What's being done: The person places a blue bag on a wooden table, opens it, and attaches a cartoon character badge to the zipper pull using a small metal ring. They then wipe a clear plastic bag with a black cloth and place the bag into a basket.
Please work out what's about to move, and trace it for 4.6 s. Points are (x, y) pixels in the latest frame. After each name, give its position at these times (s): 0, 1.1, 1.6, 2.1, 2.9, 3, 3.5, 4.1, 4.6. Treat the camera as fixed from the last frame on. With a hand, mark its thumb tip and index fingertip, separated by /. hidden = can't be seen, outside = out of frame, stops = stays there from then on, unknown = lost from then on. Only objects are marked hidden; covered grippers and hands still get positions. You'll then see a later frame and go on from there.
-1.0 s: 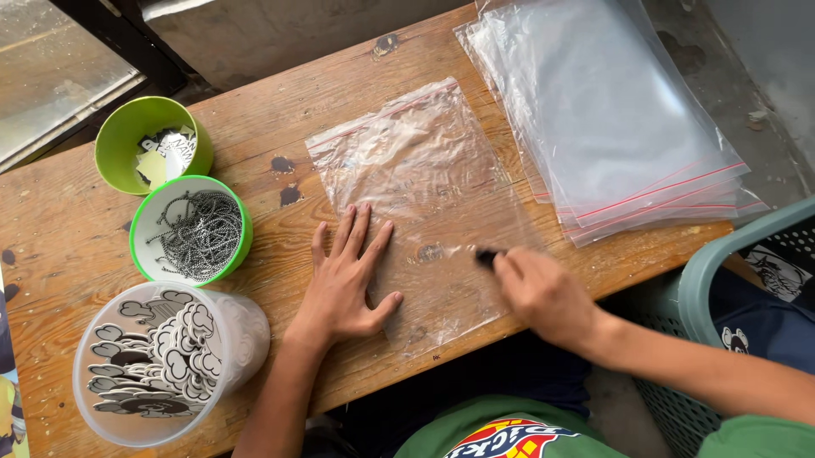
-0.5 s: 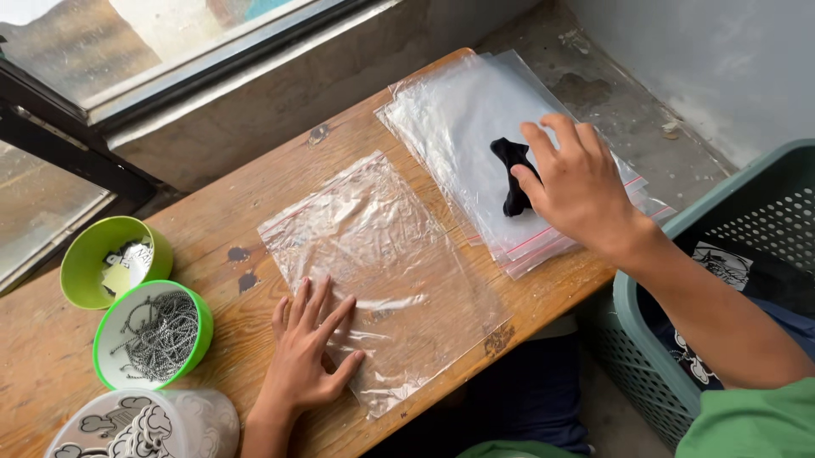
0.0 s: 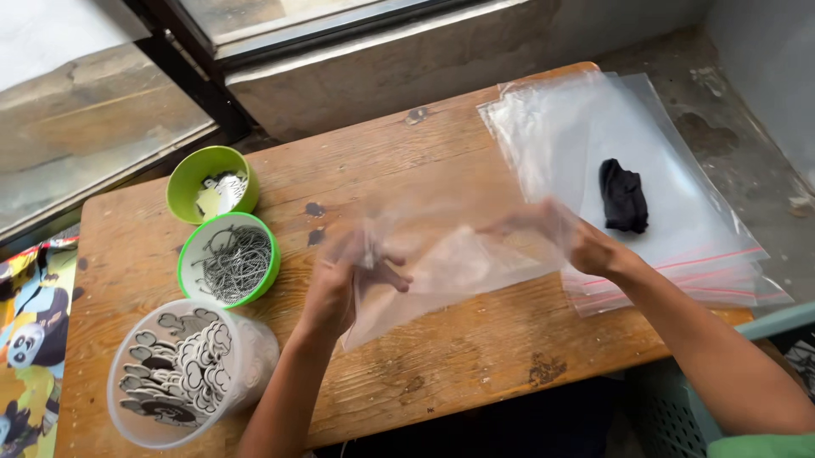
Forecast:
clear plastic zip bag: (452, 254) (425, 230) (424, 226) (431, 233) (451, 234) stops
blue bag with red zipper: outside outside outside outside outside outside outside outside (514, 295)
left hand: (370, 233)/(382, 253) (441, 311)/(433, 310) (441, 324)/(427, 288) (392, 332)/(379, 319) outside outside (783, 447)/(733, 397) outside (414, 268)/(410, 225)
right hand: (544, 203)/(485, 233) (488, 278)/(486, 259) (495, 272)/(487, 259) (533, 282)/(511, 257) outside outside outside outside (603, 312)/(609, 273)

